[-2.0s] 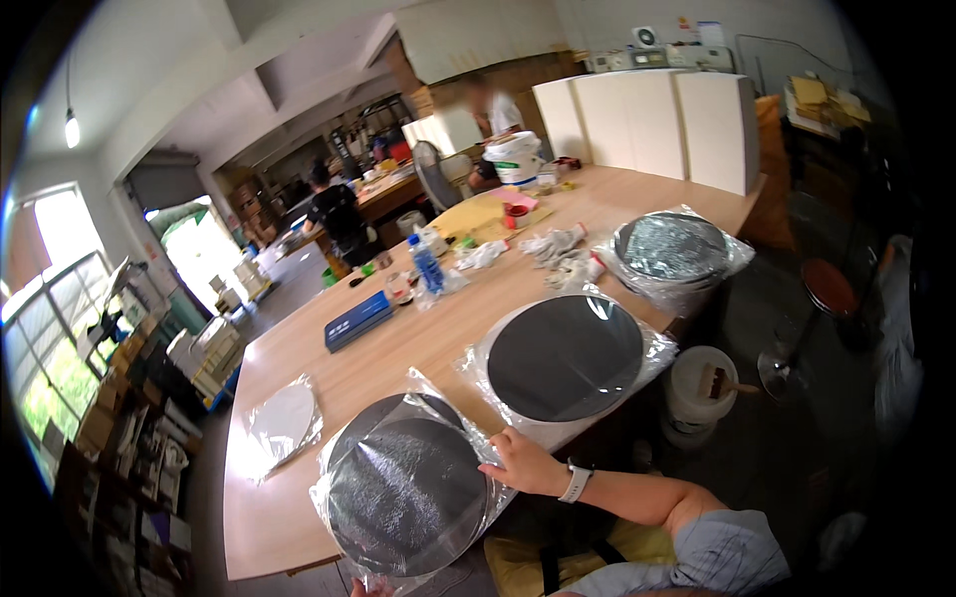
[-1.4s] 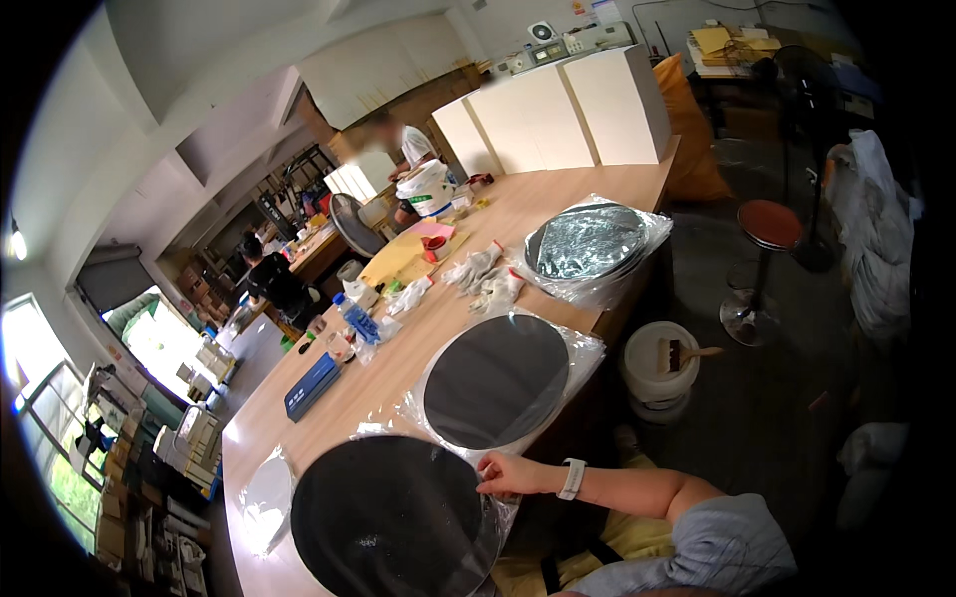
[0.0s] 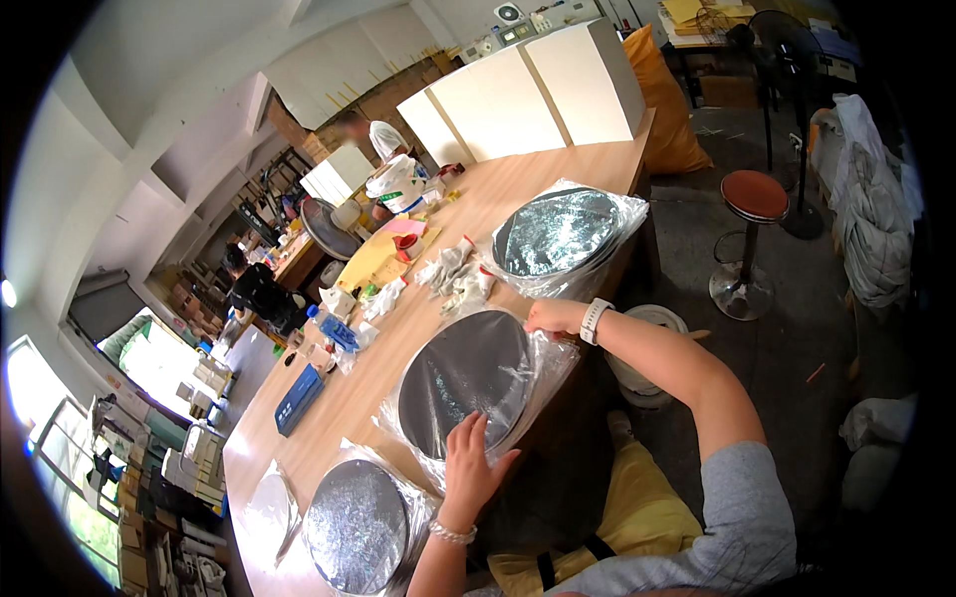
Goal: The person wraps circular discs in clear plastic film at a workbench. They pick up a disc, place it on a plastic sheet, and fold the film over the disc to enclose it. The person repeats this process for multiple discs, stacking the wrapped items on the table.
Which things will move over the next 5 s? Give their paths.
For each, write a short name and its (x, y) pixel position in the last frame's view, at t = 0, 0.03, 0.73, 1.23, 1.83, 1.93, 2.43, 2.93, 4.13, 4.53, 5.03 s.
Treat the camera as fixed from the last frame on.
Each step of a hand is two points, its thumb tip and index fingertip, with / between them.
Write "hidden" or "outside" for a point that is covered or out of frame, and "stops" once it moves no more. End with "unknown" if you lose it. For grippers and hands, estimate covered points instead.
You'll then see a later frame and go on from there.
dark disc in clear plastic: (465, 382) (461, 382) (457, 378) (499, 195) (550, 229) stops
left hand: (509, 450)/(483, 418) (507, 447)/(482, 416) (505, 439)/(484, 413) (550, 525)/(541, 507) (529, 505)/(523, 491) (503, 474)/(498, 463) (492, 435)/(484, 437) (489, 427)/(493, 412) (488, 442)/(492, 413) (505, 436)/(499, 412) (541, 454)/(543, 443)
right hand: (525, 330)/(535, 334) (520, 328)/(529, 331) (497, 373)/(499, 372) (569, 198)/(566, 197) (598, 225)/(609, 238) (590, 256)/(600, 264) (507, 423)/(506, 417) (519, 427)/(519, 424) (509, 479)/(508, 465) (525, 515)/(523, 511) (554, 405)/(552, 396)

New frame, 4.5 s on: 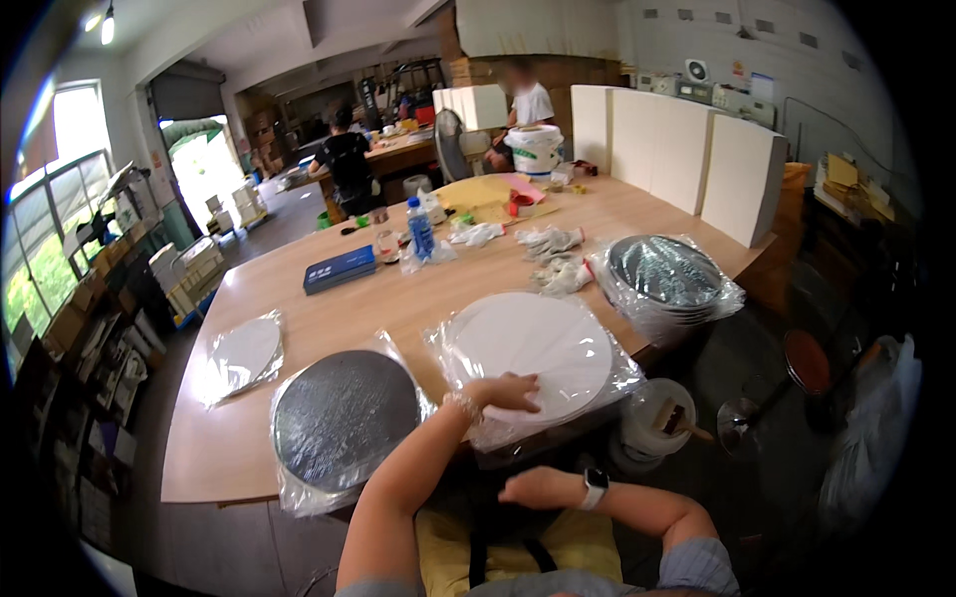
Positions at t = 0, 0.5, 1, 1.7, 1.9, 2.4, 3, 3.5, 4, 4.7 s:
clear plastic bag for white discs: (533, 367) (543, 367) (567, 365) (576, 360) stops
left hand: (534, 413)/(536, 390) (566, 445)/(573, 436) (560, 415)/(555, 394) (558, 391)/(559, 382) (567, 406)/(565, 384) (556, 392)/(555, 387) (557, 397)/(562, 386) (555, 399)/(561, 388) (559, 408)/(564, 387) (559, 409)/(563, 388)
right hand: (510, 491)/(510, 487) (594, 411)/(597, 403) (604, 397)/(607, 372) (606, 408)/(621, 366) (606, 407)/(621, 366) (603, 408)/(618, 369) stops

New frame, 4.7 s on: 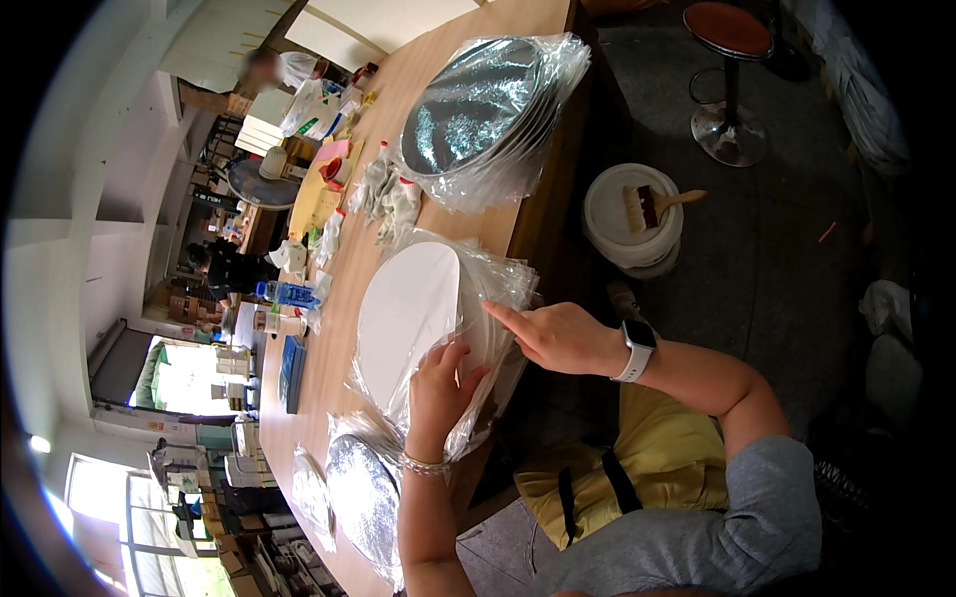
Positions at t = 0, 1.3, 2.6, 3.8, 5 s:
left hand: (482, 370)/(464, 350) (465, 371)/(467, 353) (476, 382)/(464, 364) (474, 382)/(470, 358) (440, 375)/(439, 374)
right hand: (523, 340)/(490, 297) (534, 358)/(532, 356) (535, 362)/(531, 359) (535, 362)/(531, 359) (509, 368)/(480, 346)

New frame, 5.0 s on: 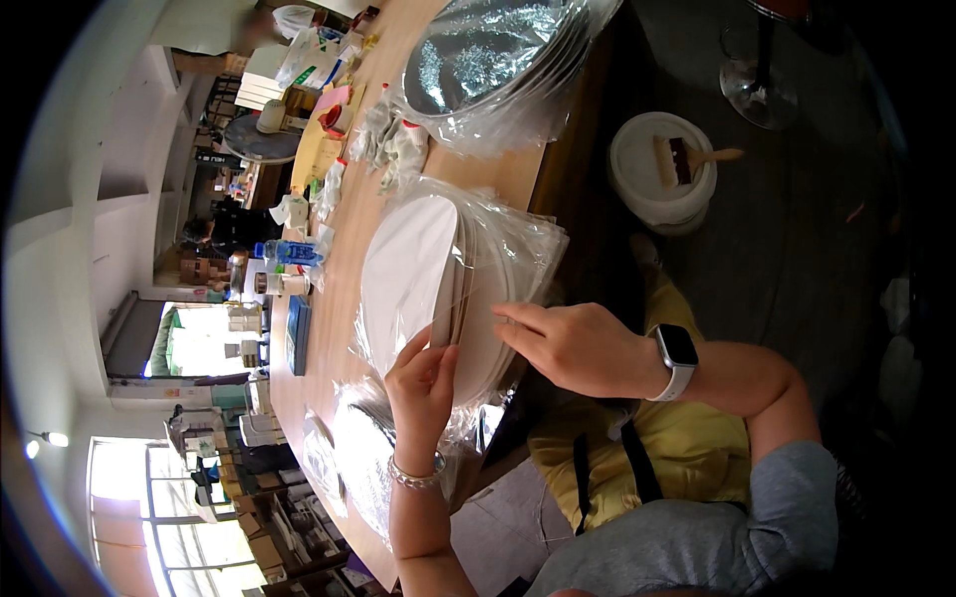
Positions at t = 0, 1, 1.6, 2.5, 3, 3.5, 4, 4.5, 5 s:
white disc: (408, 279) (412, 303) (483, 339) (516, 39) (491, 51) stops
clear plastic bag for white discs: (436, 290) (413, 325) (376, 387) stops
dark disc in clear plastic: (366, 466) (366, 466) (366, 466) (366, 466) (379, 474) (383, 474) (386, 472) (389, 475) (379, 492)
left hand: (451, 350)/(450, 348) (473, 346)/(469, 334) (536, 378)/(516, 357) (426, 491)/(415, 487) (424, 480)/(419, 480) (449, 511)/(440, 506) (450, 534)/(446, 536) (471, 545)/(457, 540) (418, 525)/(403, 511)
right hand: (532, 348)/(498, 322) (459, 293)/(468, 318) (553, 343)/(550, 340) (603, 18)/(606, 33) (394, 465)/(381, 470) (426, 466)/(409, 470) (430, 465)/(408, 468) (431, 467)/(410, 467) (420, 472)/(414, 467)

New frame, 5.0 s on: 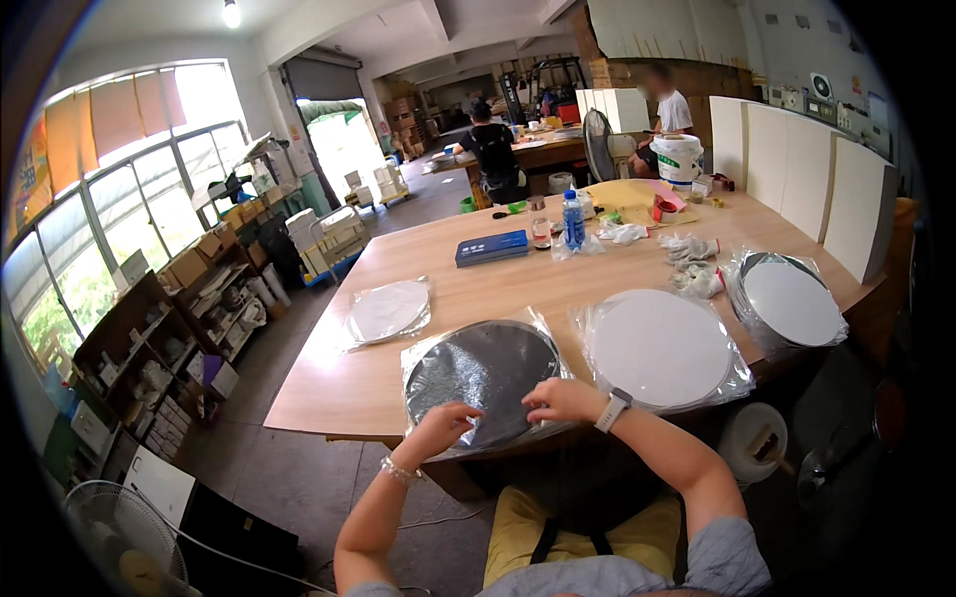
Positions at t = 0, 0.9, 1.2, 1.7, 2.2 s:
dark disc in clear plastic: (482, 384) (497, 382) (504, 385) (506, 382) (512, 377)
left hand: (477, 433)/(480, 414) (491, 453)/(497, 424) (488, 486)/(497, 469) (500, 464)/(493, 457) (536, 436)/(527, 417)
right hand: (535, 409)/(531, 403) (568, 477)/(561, 447) (578, 474)/(572, 456) (560, 435)/(564, 433) (566, 436)/(563, 405)

